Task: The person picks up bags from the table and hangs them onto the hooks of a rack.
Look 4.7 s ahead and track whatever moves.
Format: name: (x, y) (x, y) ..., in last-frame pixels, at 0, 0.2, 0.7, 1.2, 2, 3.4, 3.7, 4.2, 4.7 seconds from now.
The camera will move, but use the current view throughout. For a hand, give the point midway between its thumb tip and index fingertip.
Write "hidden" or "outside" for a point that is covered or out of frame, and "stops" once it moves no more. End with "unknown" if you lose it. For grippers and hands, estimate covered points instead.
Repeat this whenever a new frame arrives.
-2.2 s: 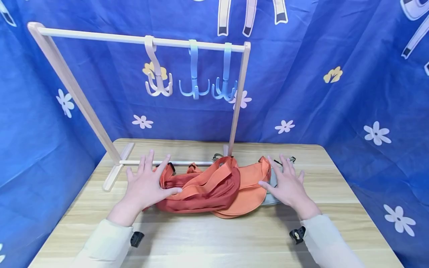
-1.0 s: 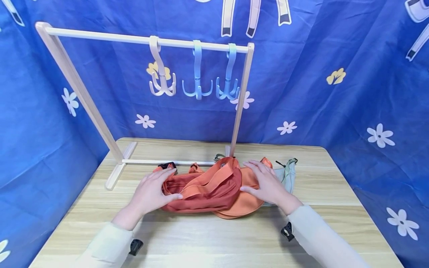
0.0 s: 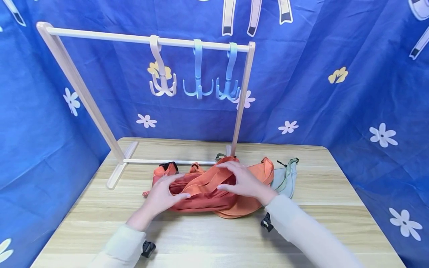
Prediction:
dark red waist bag with orange strap: (199, 191) (199, 191) (199, 191) (198, 194) (196, 194) (194, 193) (193, 193) (185, 194) (179, 191)
left hand: (175, 185) (177, 186) (179, 187) (177, 189) (174, 188) (162, 162) (159, 153) (152, 136) (146, 122)
right hand: (205, 177) (199, 178) (184, 180) (181, 182) (186, 184) (185, 161) (184, 152) (180, 138) (172, 125)

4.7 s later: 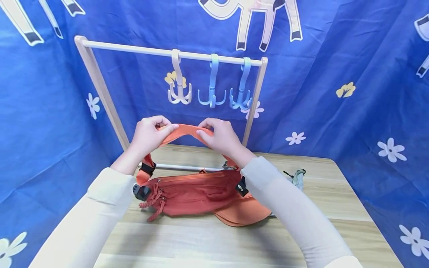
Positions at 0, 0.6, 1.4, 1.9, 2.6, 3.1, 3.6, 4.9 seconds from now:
dark red waist bag with orange strap: (192, 193) (183, 183) (176, 173) (175, 169) (178, 171) (178, 172) (179, 169) (182, 168)
left hand: (162, 127) (153, 110) (144, 87) (141, 79) (147, 87) (148, 92) (147, 98) (156, 132)
right hand: (186, 131) (175, 115) (164, 96) (163, 89) (167, 97) (167, 101) (171, 103) (185, 139)

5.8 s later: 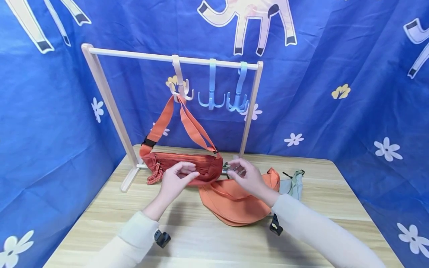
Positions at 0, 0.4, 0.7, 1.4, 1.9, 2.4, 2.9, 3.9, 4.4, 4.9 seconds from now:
orange crescent bag: (239, 199) (239, 199) (239, 199) (239, 199) (239, 199) (239, 199) (247, 194) (248, 196) (250, 201) (254, 199)
left hand: (185, 170) (200, 182) (213, 188) (230, 193) (235, 194) (233, 194) (231, 195) (238, 200) (242, 200) (244, 186)
right hand: (217, 169) (230, 174) (237, 177) (245, 186) (246, 191) (247, 192) (248, 194) (255, 192) (257, 188) (259, 177)

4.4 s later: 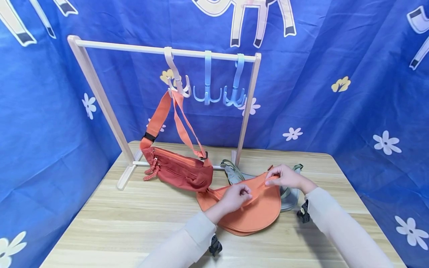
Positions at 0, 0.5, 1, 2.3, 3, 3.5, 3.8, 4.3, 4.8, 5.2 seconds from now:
orange crescent bag: (247, 209) (251, 210) (257, 210) (255, 198) (238, 189) (221, 178) (214, 178) (211, 181) (212, 186) (212, 181)
left hand: (240, 197) (242, 182) (245, 166) (241, 133) (224, 117) (205, 101) (196, 94) (187, 87) (187, 96) (187, 100)
right hand: (255, 184) (257, 173) (262, 156) (260, 126) (243, 111) (224, 98) (214, 90) (203, 86) (203, 97) (203, 103)

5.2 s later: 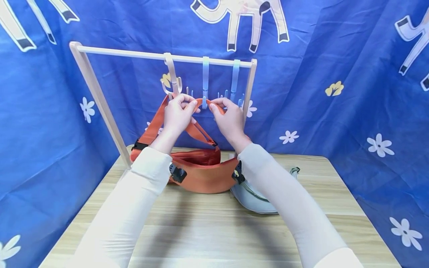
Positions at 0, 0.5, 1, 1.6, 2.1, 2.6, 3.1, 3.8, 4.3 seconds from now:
left hand: (184, 100) (178, 106) (171, 113) (175, 132) (194, 152) (213, 170) (226, 182) (248, 190) (253, 194)
right hand: (199, 102) (203, 110) (213, 118) (229, 134) (239, 148) (247, 163) (253, 174) (263, 183) (265, 186)

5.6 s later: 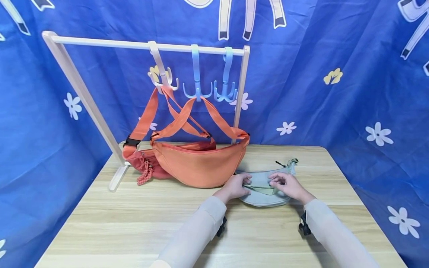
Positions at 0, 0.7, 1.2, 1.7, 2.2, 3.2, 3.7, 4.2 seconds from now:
gray-blue crescent bag with green strap: (263, 188) (264, 192) (265, 194) (268, 199) (270, 201) (278, 215) (280, 221) (283, 223)
left hand: (241, 186) (240, 192) (244, 195) (251, 198) (255, 194) (265, 181) (263, 166) (256, 149)
right hand: (259, 182) (259, 191) (264, 196) (269, 193) (273, 187) (280, 169) (281, 156) (276, 141)

